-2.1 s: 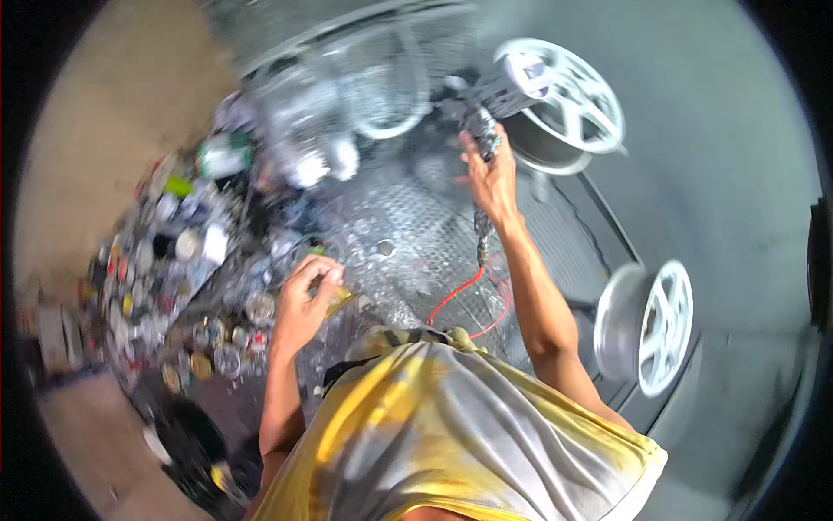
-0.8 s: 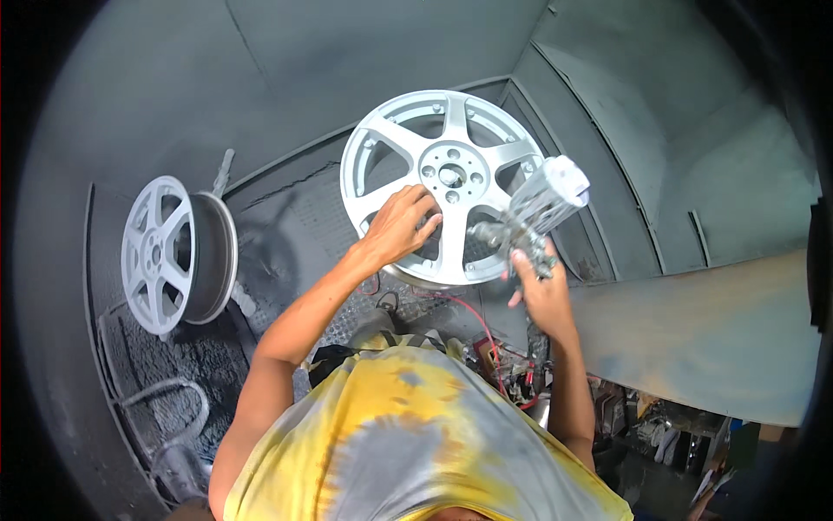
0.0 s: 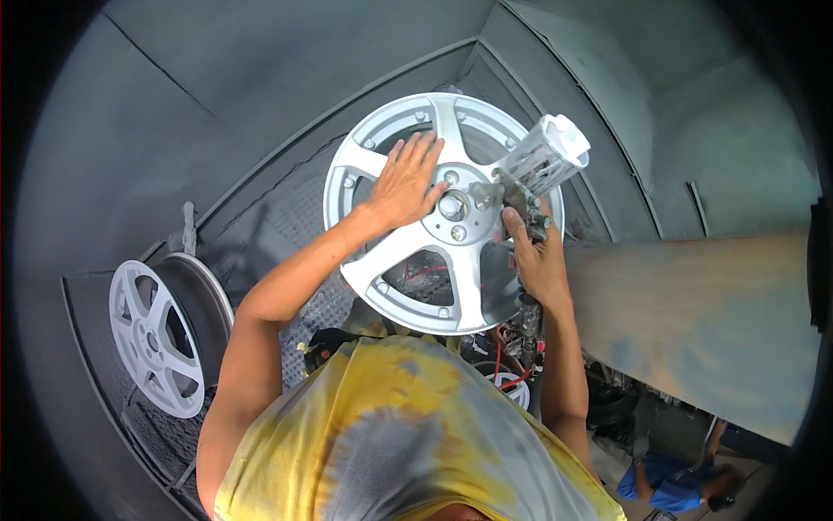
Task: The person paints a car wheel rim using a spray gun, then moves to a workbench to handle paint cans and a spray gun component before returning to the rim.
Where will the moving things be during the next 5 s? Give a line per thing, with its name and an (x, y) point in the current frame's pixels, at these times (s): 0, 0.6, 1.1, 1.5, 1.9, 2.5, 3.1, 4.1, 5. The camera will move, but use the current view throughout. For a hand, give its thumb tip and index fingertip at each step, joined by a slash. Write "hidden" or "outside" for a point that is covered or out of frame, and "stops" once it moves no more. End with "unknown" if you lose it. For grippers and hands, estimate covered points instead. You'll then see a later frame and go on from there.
spray gun with paint cup: (518, 198) (555, 123) (575, 323) (503, 337) (495, 339) (464, 349) (468, 353) (559, 233) (489, 140)
white six-spoke wheel rim: (445, 211) (445, 210) (453, 223) (453, 225) (448, 220) (454, 219) (483, 237) (496, 250) (477, 240)
white paper paint strainer: (566, 138) (595, 77) (615, 263) (549, 268) (541, 266) (493, 270) (508, 268) (605, 169) (530, 60)
left hand: (445, 188)/(440, 150) (413, 213)/(399, 164) (408, 217)/(385, 166) (418, 241)/(380, 216) (403, 309)/(404, 301) (407, 315)/(405, 321) (365, 248)/(363, 267) (481, 276)/(477, 257) (436, 255)/(421, 218)
right hand: (509, 214)/(506, 205) (542, 122)/(549, 127) (566, 335)/(564, 323) (495, 359)/(497, 338) (484, 365)/(488, 338) (464, 371)/(463, 345) (466, 377)/(466, 348) (547, 247)/(547, 235) (476, 160)/(476, 150)

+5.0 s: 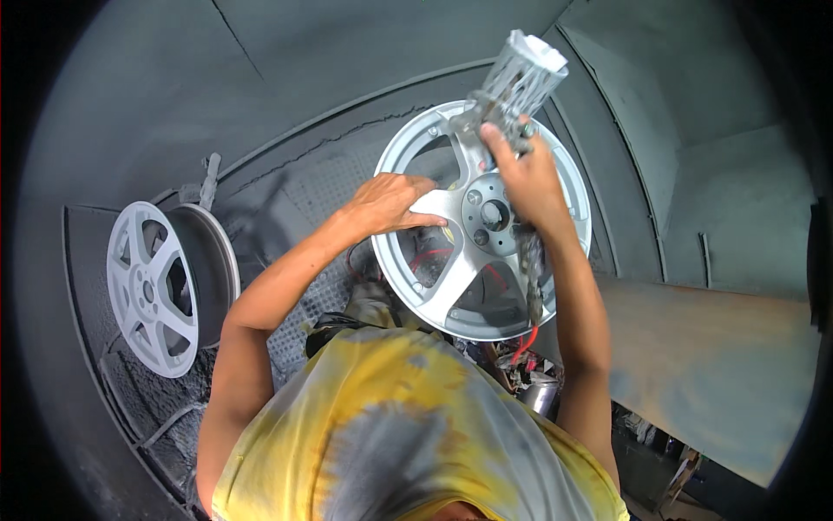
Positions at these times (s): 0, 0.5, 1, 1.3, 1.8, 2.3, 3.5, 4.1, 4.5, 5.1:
spray gun with paint cup: (500, 117) (617, 230) (573, 336) (572, 329) (563, 150) (645, 140) (625, 376) (567, 331) (594, 347) (637, 320)
white six-spoke wheel rim: (482, 219) (479, 211) (476, 209) (477, 213) (473, 210) (473, 210) (473, 210) (473, 210) (468, 200) (470, 200)
white paper paint strainer: (540, 51) (659, 187) (619, 282) (642, 256) (638, 68) (705, 113) (683, 323) (662, 221) (672, 249) (722, 259)
left hand: (441, 226)/(430, 192) (435, 216)/(420, 185) (435, 219)/(417, 182) (450, 270)/(428, 244) (488, 352)/(498, 326) (456, 372)/(464, 345) (479, 414)/(469, 400) (454, 328)/(455, 335) (411, 282)/(438, 291) (347, 196)/(364, 206)
right hand: (486, 131)/(487, 127) (610, 228)/(614, 227) (560, 351)/(558, 340) (558, 349)/(557, 336) (544, 170)/(545, 164) (627, 141)/(623, 145) (613, 390)/(616, 367) (550, 361)/(547, 334) (576, 369)/(576, 346) (622, 342)/(618, 326)

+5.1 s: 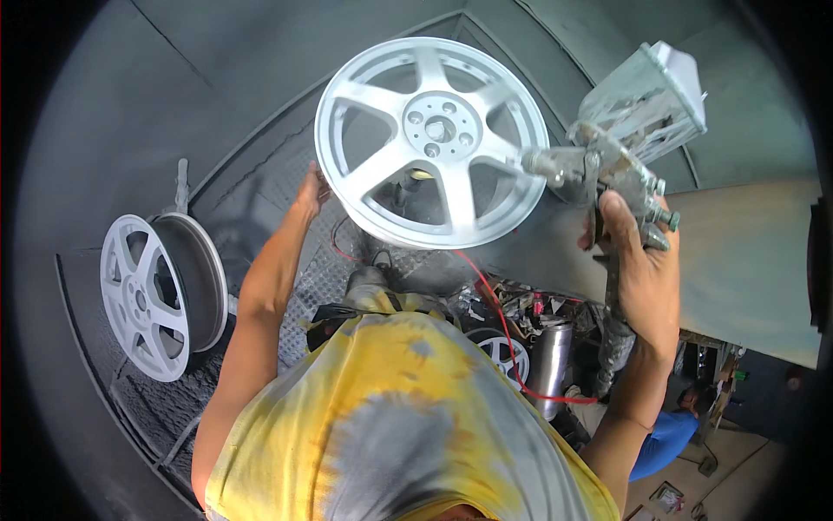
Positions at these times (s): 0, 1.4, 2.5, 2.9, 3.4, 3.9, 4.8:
spray gun with paint cup: (614, 169) (583, 210) (543, 237) (524, 257) (501, 278) (496, 280) (503, 328)
white six-spoke wheel rim: (435, 139) (454, 158) stops
white paper paint strainer: (681, 76) (668, 178) (618, 195) (608, 241) (577, 268) (591, 275) (544, 283)
left hand: (315, 165)/(334, 171) (290, 100)/(303, 100) (543, 165)/(536, 145) (563, 234)/(576, 221) (564, 253)/(559, 232) (594, 217)/(592, 206) (503, 381)/(491, 352)
right hand: (604, 196)/(597, 186) (566, 233)/(582, 201) (528, 253)/(540, 228) (511, 269)/(530, 247) (488, 281)/(507, 255) (484, 282)/(505, 254) (487, 335)/(521, 308)

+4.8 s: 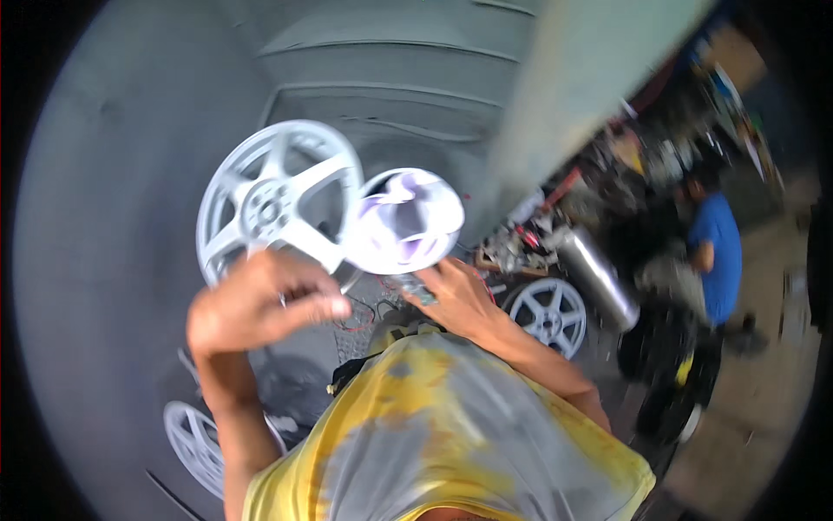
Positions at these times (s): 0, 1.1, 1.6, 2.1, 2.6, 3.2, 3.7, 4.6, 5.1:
spray gun with paint cup: (409, 280) (569, 373) (598, 410) (552, 406) (549, 411) (541, 427) (544, 421) stops
white paper paint strainer: (406, 219) (610, 337) (586, 432) (556, 425) (554, 431) (548, 450) (548, 441) stops
left hand: (343, 315)/(336, 302) (566, 392)/(570, 377) (569, 431)/(593, 415) (544, 414)/(550, 406) (541, 414)/(545, 412) (538, 433)/(542, 422) (537, 424)/(541, 416) stops
right hand: (412, 296)/(396, 253) (539, 421)/(563, 418) (541, 459)/(546, 459) (522, 449)/(518, 449) (533, 456)/(524, 450) (534, 450)/(536, 452) (536, 445)/(537, 448) (541, 444)/(539, 447) (545, 444)/(542, 445)

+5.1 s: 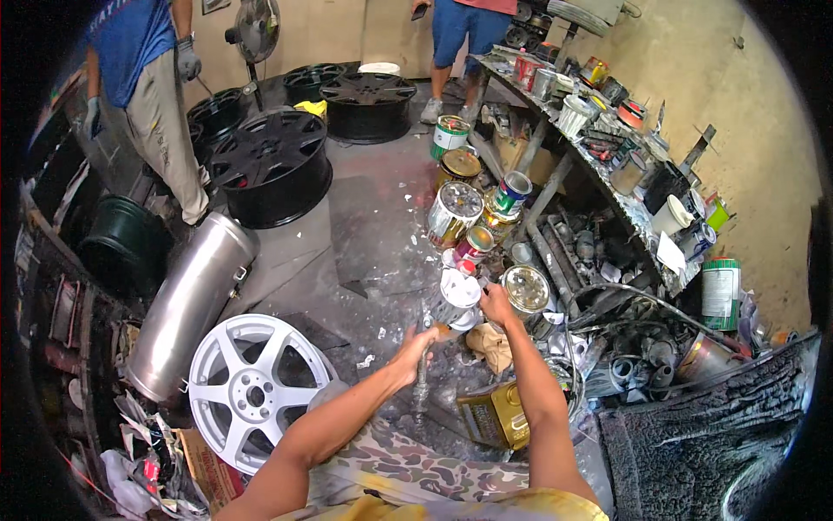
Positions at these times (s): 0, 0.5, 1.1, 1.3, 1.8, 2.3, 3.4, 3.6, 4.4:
white paper paint strainer: (459, 288) (457, 286) (445, 279) (448, 276) (453, 272) (455, 272) (455, 272) (453, 271) (443, 274)
left hand: (439, 335)/(428, 328) (436, 336)/(416, 327) (429, 331)/(406, 321) (432, 327)/(421, 324) (440, 319)/(414, 321) (439, 318)/(415, 322) (439, 317)/(415, 318) (437, 319)/(412, 319) (428, 325)/(419, 326)

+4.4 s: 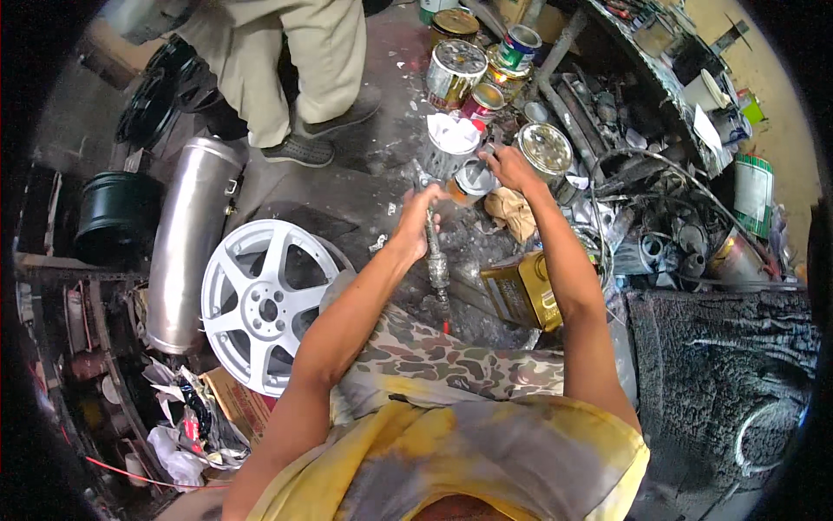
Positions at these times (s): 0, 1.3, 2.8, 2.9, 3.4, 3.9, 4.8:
spray gun with paint cup: (427, 182) (428, 185) (467, 199) (467, 200) (468, 201) (466, 200) (428, 181)
white paper paint strainer: (453, 133) (452, 133) (506, 160) (506, 160) (505, 162) (503, 161) (455, 129)
small can of light grey paint: (472, 180) (476, 170) (554, 153) (554, 153) (550, 156) (543, 155) (494, 148)
flat metal stirring stick: (488, 154) (519, 150) (595, 86) (592, 86) (585, 82) (574, 76) (534, 120)
left hand: (442, 192)/(432, 195) (441, 191)/(434, 196) (473, 212)/(471, 211) (474, 212)/(471, 211) (474, 217)/(471, 212) (475, 218)/(470, 212) (432, 191)/(428, 192)
right hand: (480, 154)/(491, 157) (463, 185)/(495, 153) (551, 185)/(571, 118) (551, 186)/(570, 117) (551, 189)/(564, 118) (548, 184)/(558, 114) (476, 171)/(497, 127)

